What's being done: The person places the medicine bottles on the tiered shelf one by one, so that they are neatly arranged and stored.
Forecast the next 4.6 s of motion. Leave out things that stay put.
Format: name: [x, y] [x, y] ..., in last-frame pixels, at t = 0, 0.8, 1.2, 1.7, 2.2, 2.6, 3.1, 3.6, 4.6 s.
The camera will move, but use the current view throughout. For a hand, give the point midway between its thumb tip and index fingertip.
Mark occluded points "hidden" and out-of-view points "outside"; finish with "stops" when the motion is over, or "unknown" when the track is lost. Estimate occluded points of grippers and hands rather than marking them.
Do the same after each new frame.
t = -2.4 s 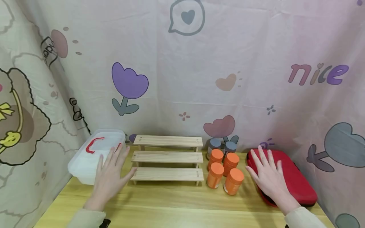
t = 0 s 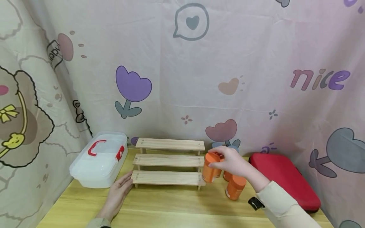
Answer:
orange medicine bottle: [210, 167] [164, 141] [154, 136] [150, 134] stops
orange medicine bottle: [236, 187] [236, 187] [236, 187] [236, 187] [236, 187] [236, 187] [236, 187] [234, 188] [224, 181]
right hand: [205, 160] [157, 134] [146, 129] [142, 127] [161, 130] [186, 141] [213, 159] [231, 181] [221, 175]

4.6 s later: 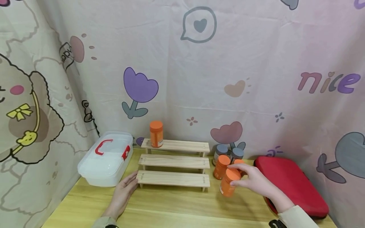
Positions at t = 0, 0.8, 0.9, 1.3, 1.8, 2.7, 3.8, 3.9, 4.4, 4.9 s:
orange medicine bottle: [230, 182] [198, 153] [194, 151] [184, 138] [179, 136] stops
right hand: [226, 177] [192, 145] [188, 143] [178, 131] [171, 128] [172, 128] [206, 154] [209, 156] [217, 161] [217, 163]

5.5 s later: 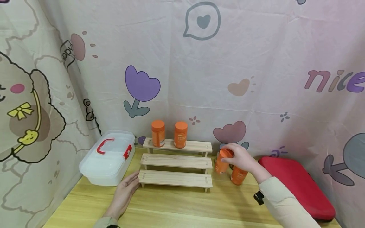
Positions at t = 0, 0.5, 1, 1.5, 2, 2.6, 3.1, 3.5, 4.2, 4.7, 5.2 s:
orange medicine bottle: [223, 161] [223, 152] [216, 139] [205, 138] stops
right hand: [218, 155] [218, 143] [210, 131] [200, 130] [199, 130] [205, 131] [219, 142] [228, 155] [240, 165] stops

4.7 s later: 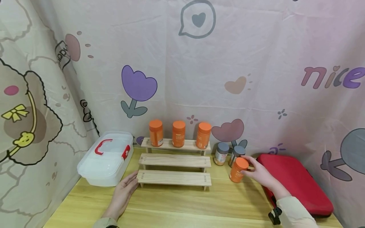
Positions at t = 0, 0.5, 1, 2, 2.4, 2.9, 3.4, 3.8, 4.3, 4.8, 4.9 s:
orange medicine bottle: [239, 170] [237, 170] [236, 165] [202, 159] [177, 156] [155, 153] [151, 151] stops
right hand: [238, 165] [236, 165] [236, 159] [201, 151] [174, 148] [151, 144] [146, 143] [146, 144] [161, 152] [193, 158] [202, 157]

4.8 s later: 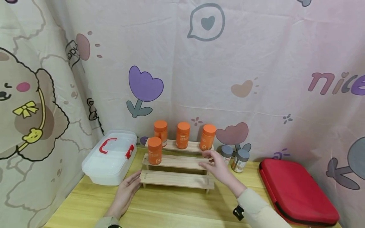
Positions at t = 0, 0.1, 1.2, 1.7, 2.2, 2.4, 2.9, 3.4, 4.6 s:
gray-capped medicine bottle: [226, 154] [226, 154] [224, 157] [224, 157] [223, 162] [222, 165] [224, 174] [223, 173] [185, 154]
right hand: [197, 160] [206, 159] [221, 150] [220, 153] [219, 158] [219, 160] [221, 169] [221, 169] [179, 147]

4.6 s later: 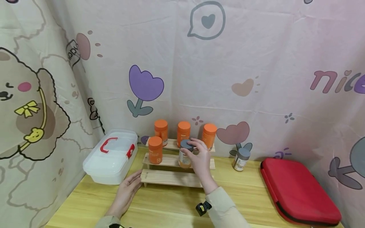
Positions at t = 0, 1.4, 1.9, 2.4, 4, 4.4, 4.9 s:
gray-capped medicine bottle: [241, 160] [241, 160] [241, 160] [241, 160] [240, 161] [234, 157] [221, 153]
right hand: [180, 147] [188, 153] [215, 157] [235, 155] [238, 157] [232, 153] [215, 150]

